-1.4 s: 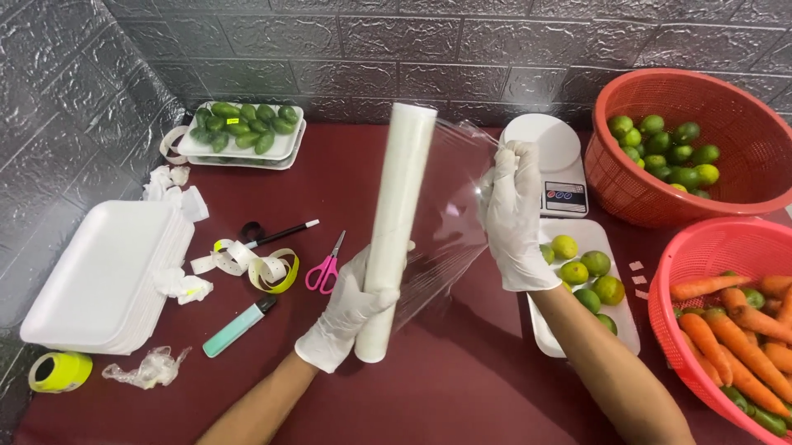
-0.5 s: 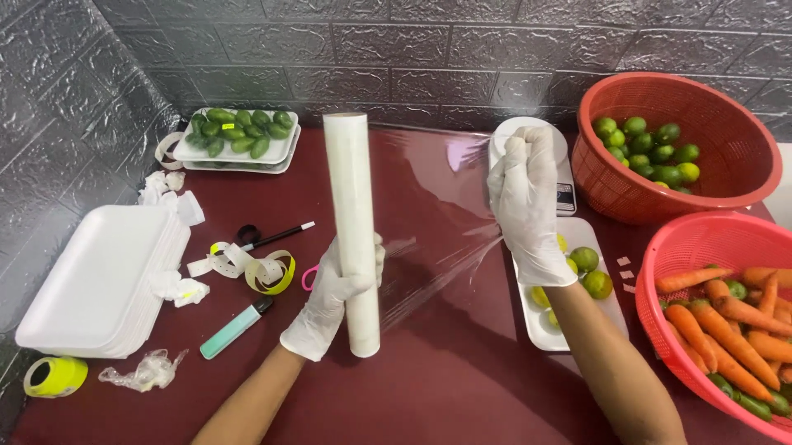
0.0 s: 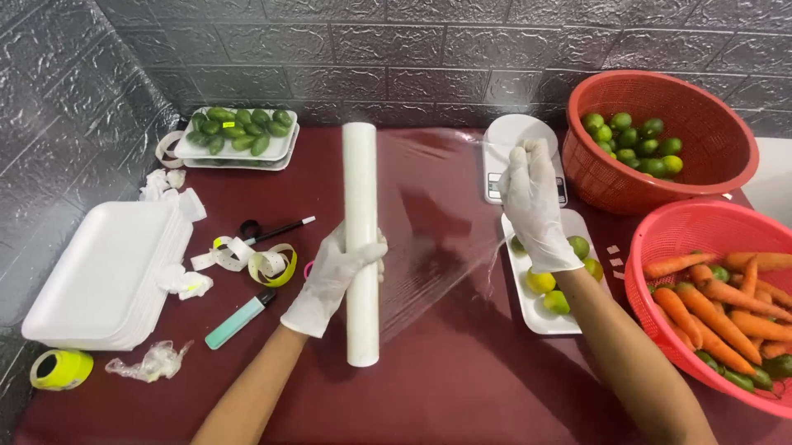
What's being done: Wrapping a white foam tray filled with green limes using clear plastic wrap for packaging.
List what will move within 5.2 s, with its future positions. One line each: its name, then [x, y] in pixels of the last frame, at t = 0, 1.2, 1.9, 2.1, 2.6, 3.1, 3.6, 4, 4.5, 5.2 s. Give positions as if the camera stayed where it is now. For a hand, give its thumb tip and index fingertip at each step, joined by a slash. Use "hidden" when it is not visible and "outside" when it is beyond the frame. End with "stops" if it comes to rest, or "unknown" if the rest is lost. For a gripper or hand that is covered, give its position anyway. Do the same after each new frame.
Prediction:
roll of clear plastic wrap: [361, 244] [354, 274] [354, 276] [352, 277] [361, 277] [371, 275] stops
left hand: [390, 247]/[378, 233] [368, 264]/[340, 239] [367, 261]/[334, 212] [369, 261]/[336, 214] [386, 268]/[366, 220] [431, 200]/[425, 180] [457, 195]/[455, 194] [456, 189]/[451, 194] [451, 190]/[461, 187] [461, 193]/[466, 186]
right hand: [517, 152]/[510, 156] [474, 196]/[478, 188] [475, 199]/[476, 196] [471, 190]/[478, 184] [480, 316]/[478, 288] [480, 314]/[482, 307] [498, 313]/[488, 311] [524, 323]/[507, 330] [500, 349]/[505, 338] [415, 289]/[432, 231]

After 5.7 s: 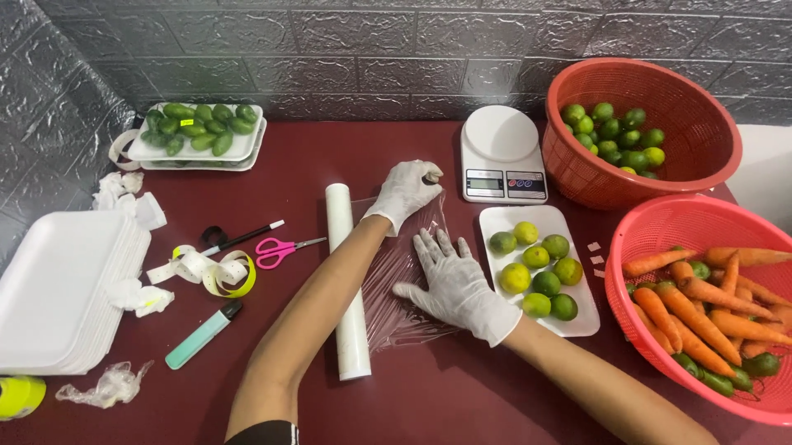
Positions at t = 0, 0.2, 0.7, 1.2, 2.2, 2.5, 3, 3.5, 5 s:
left hand: [437, 189]/[441, 176] [438, 188]/[442, 176] [440, 164]/[442, 159] [440, 170]/[449, 177] [430, 180]/[444, 184] [406, 182]/[438, 182] [424, 183]/[439, 179] [423, 163]/[435, 158] [476, 252]/[477, 232]
right hand: [391, 290]/[417, 240] [386, 275]/[411, 223] [383, 289]/[402, 234] [381, 300]/[402, 238] [415, 359]/[430, 293] [428, 366]/[438, 300] [424, 362]/[442, 298] [423, 359]/[444, 299] [546, 343]/[592, 296]

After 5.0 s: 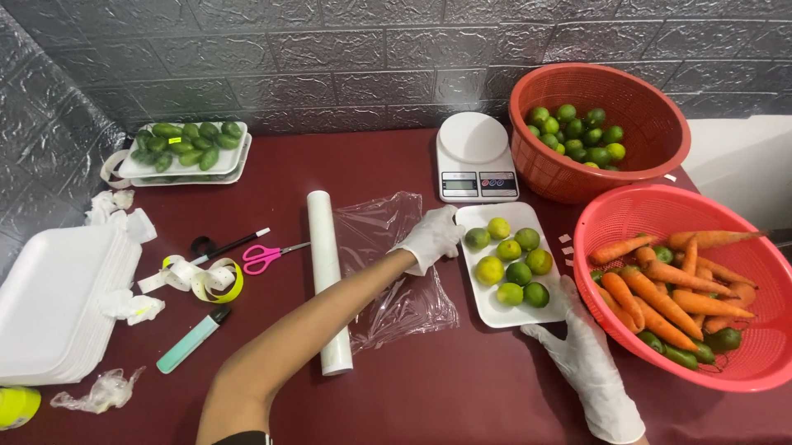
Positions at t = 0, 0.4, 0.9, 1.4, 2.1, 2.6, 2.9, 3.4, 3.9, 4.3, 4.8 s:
white foam tray of round limes: [511, 262] [507, 261] [464, 255] [387, 257] stops
left hand: [455, 247]/[456, 229] [454, 227]/[469, 213] [418, 223]/[424, 209] [330, 225]/[340, 210] [334, 231]/[339, 225] [346, 219]/[335, 191] [334, 241]/[293, 219] [327, 258]/[294, 224] [326, 246]/[296, 218] [320, 262]/[282, 217] [330, 257]/[298, 233]
right hand: [525, 330]/[564, 281] [519, 326]/[540, 275] [492, 292]/[504, 281] [402, 314]/[404, 271] [400, 320]/[403, 278] [404, 314]/[408, 269] [419, 285]/[420, 254] [393, 218]/[389, 200] [388, 235]/[385, 202] [395, 224]/[400, 187] [389, 247]/[383, 206]

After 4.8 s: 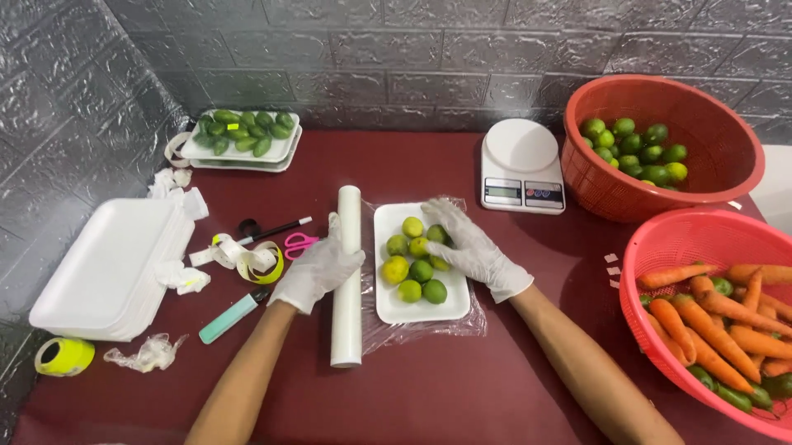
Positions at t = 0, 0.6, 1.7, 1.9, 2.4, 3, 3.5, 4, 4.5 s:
roll of clear plastic wrap: [348, 274] [350, 271] [401, 259] [409, 257] [409, 260] [410, 258] [435, 248] [455, 249] [481, 248]
left hand: [368, 252]/[338, 226] [354, 247]/[334, 218] [395, 231]/[378, 210] [390, 245]/[388, 234] [389, 254]/[392, 234] [393, 257]/[386, 237] [389, 255]/[383, 235] [390, 256]/[386, 235] [389, 258]/[391, 239]
right hand: [425, 248]/[423, 208] [422, 255]/[417, 214] [420, 256]/[416, 215] [428, 236]/[417, 209] [433, 203]/[431, 198] [378, 246]/[409, 206] [396, 239]/[413, 210] [425, 200]/[438, 205] [464, 194]/[469, 191]

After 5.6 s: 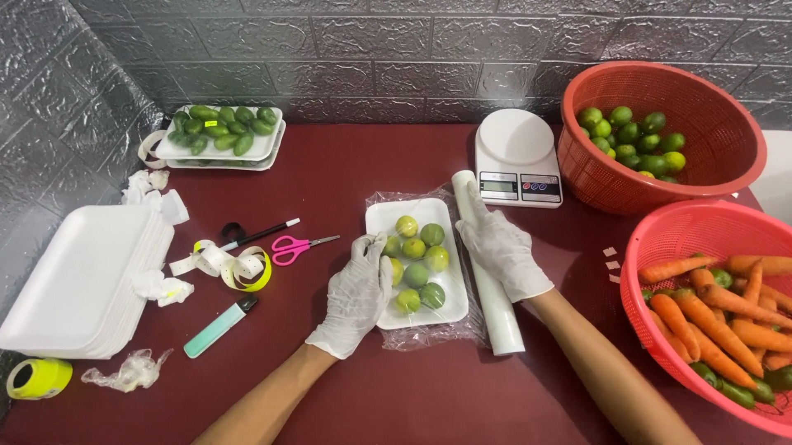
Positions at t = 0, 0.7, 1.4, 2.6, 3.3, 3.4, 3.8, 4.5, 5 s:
left hand: [382, 260]/[384, 242] [380, 228]/[371, 204] [382, 193]/[378, 190] [392, 174]/[388, 176] [456, 178]/[451, 167] [445, 180]/[447, 167] [441, 196]/[453, 168] [458, 188]/[451, 188] [444, 183]/[446, 186]
right hand: [461, 223]/[470, 185] [464, 221]/[481, 203] [461, 219]/[478, 204] stops

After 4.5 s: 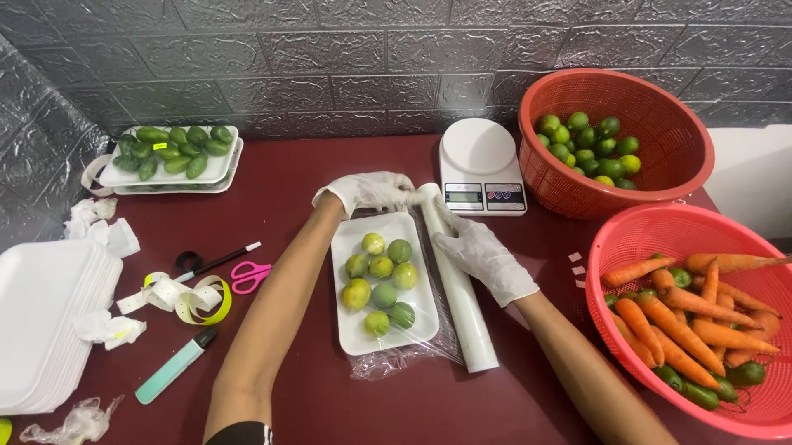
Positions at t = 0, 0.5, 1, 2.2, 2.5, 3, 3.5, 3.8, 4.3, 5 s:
left hand: [422, 202]/[416, 201] [407, 198]/[411, 200] [386, 216]/[394, 197] [351, 247]/[354, 214] [342, 357]/[354, 347] [344, 378]/[348, 369] [356, 366]/[357, 361] [372, 394]/[359, 353] [392, 368]/[395, 336] [363, 346]/[391, 350]
right hand: [430, 235]/[440, 213] [429, 234]/[438, 212] [430, 235]/[439, 214] [428, 239]/[439, 220] [433, 250]/[440, 207] [440, 348]/[433, 328] [448, 340]/[428, 348] [442, 348]/[431, 344] [433, 346]/[428, 346] [453, 327]/[436, 336]

